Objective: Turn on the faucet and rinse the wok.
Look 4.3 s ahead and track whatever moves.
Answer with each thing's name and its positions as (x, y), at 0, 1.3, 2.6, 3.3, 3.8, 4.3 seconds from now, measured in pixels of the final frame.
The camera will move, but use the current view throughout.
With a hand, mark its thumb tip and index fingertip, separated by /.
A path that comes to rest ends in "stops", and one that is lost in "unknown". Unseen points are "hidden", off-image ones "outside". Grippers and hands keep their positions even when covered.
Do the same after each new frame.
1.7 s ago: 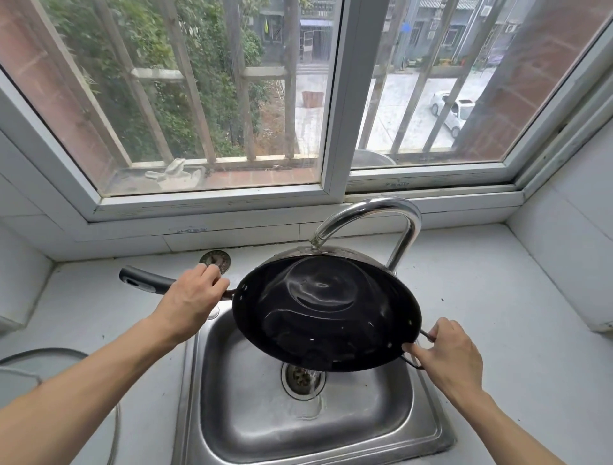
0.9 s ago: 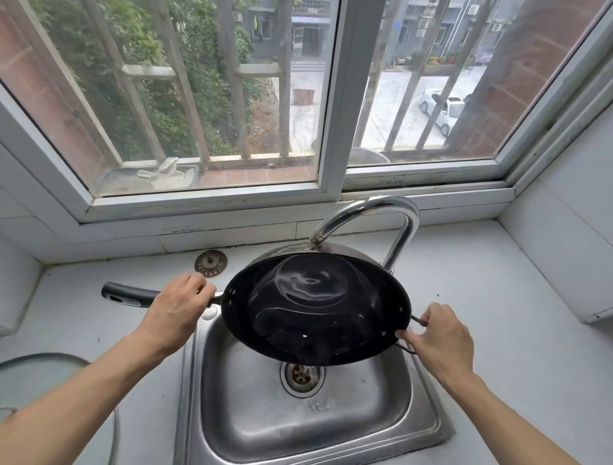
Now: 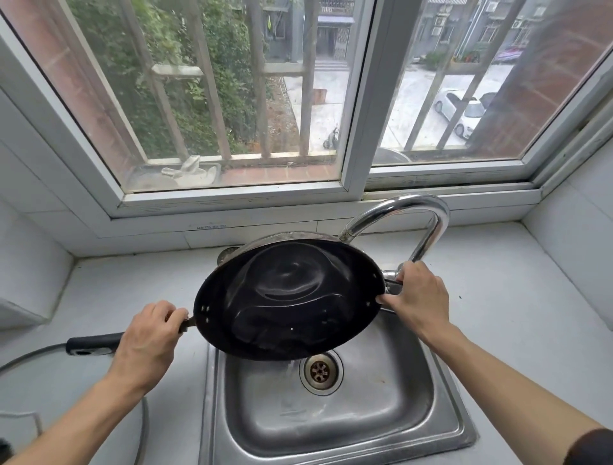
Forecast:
black wok with long handle: (289, 297) (314, 310) (311, 386) (313, 355) (330, 363) (334, 377)
left hand: (172, 329)/(177, 324) (191, 344)/(199, 333) (147, 396)/(179, 374) (183, 355)/(191, 343) (188, 368)/(205, 352) (196, 397)/(205, 381)
right hand: (376, 297)/(403, 285) (405, 316)/(432, 305) (419, 341)/(425, 323) (429, 359)/(420, 321) (442, 349)/(456, 339) (449, 350)/(461, 342)

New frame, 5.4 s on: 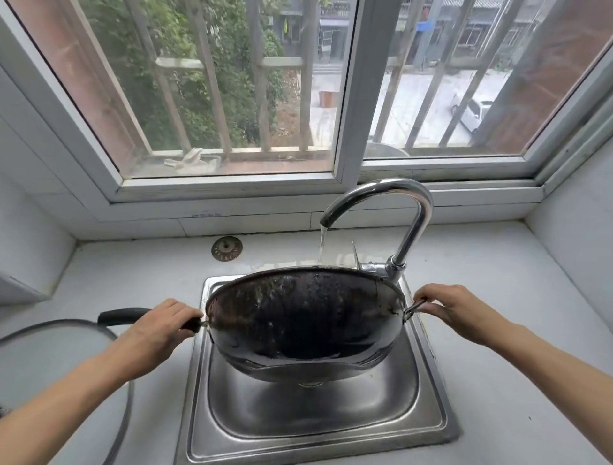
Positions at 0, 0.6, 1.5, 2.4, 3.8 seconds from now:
black wok with long handle: (305, 324) (313, 311) (314, 303) (330, 300) (287, 291)
left hand: (193, 332)/(199, 321) (205, 317)/(213, 308) (214, 307)/(218, 299) (228, 297)/(234, 288) (187, 304)/(194, 297)
right hand: (412, 307)/(416, 305) (416, 303)/(417, 304) (419, 292)/(418, 299) (431, 299)/(429, 306) (386, 267)/(394, 278)

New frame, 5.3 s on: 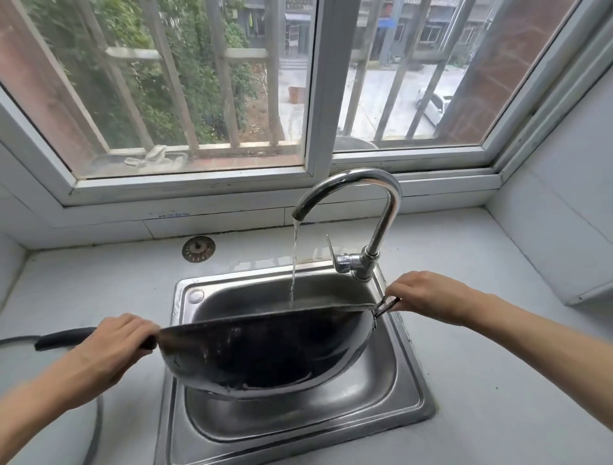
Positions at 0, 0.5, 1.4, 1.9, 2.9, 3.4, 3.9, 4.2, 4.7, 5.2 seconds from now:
black wok with long handle: (267, 349) (273, 367) (285, 355) (285, 359) (288, 353) (287, 358) (284, 358) (286, 357) (283, 356) (264, 299)
left hand: (150, 343)/(153, 337) (142, 359)/(143, 343) (163, 350)/(161, 343) (159, 360)/(166, 349) (155, 377)/(167, 357) (157, 377)/(164, 358) (147, 391)/(158, 366) (165, 373)/(167, 357) (162, 366)/(160, 357) (134, 332)/(136, 310)
right hand: (388, 304)/(393, 296) (401, 332)/(412, 325) (396, 346)/(404, 337) (397, 360)/(404, 350) (316, 263)/(325, 237) (329, 270)/(333, 235) (392, 357)/(373, 301) (388, 358)/(370, 301) (386, 354)/(372, 311) (368, 308)/(358, 261)

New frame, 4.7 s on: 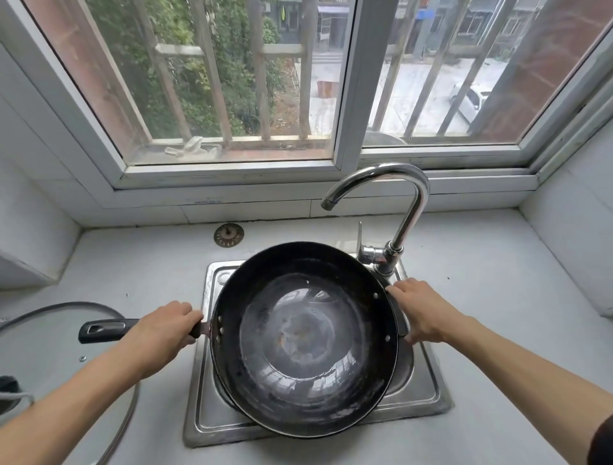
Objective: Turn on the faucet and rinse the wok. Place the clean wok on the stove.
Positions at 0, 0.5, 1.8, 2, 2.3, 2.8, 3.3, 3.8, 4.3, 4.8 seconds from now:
black wok with long handle: (305, 338) (289, 283) (290, 311) (290, 311) (289, 297) (300, 282) (330, 315) (413, 412) outside hidden
left hand: (195, 337)/(194, 329) (173, 304)/(176, 284) (166, 350)/(165, 341) (164, 348)/(157, 350) (142, 335)/(134, 337) (116, 330)/(102, 335) (153, 342)/(150, 331) (200, 319)/(216, 306) outside unknown
right hand: (404, 346)/(392, 304) (389, 300)/(382, 254) (392, 326)/(390, 283) (392, 317)/(401, 281) (396, 298)/(419, 266) (462, 299)/(477, 253) (477, 342)/(476, 270) outside unknown

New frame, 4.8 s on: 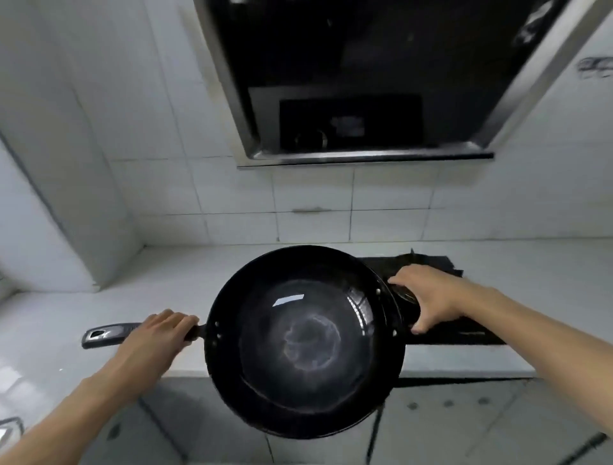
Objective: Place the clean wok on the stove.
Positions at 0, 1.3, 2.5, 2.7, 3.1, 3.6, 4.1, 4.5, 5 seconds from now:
black wok with long handle: (305, 341) (568, 275) (561, 281) (556, 278) (552, 279) (545, 280) (543, 279) (544, 278) (546, 270)
left hand: (186, 349)/(192, 332) (465, 245)/(475, 237) (485, 283)/(485, 268) (485, 289)/(486, 271) (486, 293)/(485, 275) (483, 297)/(480, 279) (483, 299)/(479, 281) (489, 304)/(482, 289) (516, 300)/(503, 293)
right hand: (412, 335)/(400, 300) outside outside/(602, 258) outside/(595, 257) outside/(581, 254) (605, 274)/(574, 258) (599, 271)/(567, 254) (591, 264)/(566, 242) (589, 269)/(577, 257)

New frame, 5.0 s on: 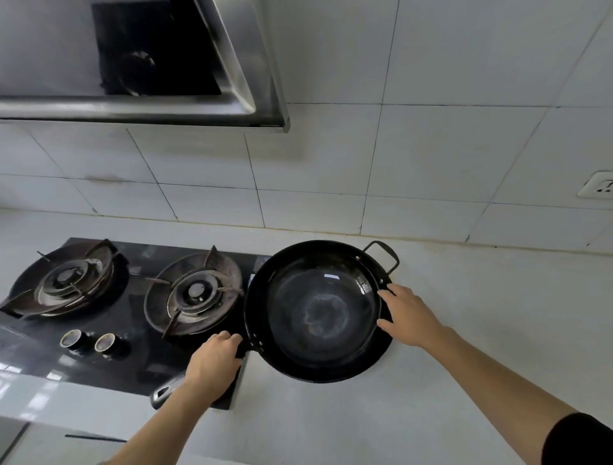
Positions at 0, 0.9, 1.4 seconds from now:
black wok with long handle: (319, 311) (303, 308) (309, 299)
left hand: (243, 355)/(242, 338) (291, 420)/(287, 400) (311, 406)/(300, 384)
right hand: (378, 318)/(381, 293) (336, 372)/(357, 350) (350, 356)/(365, 337)

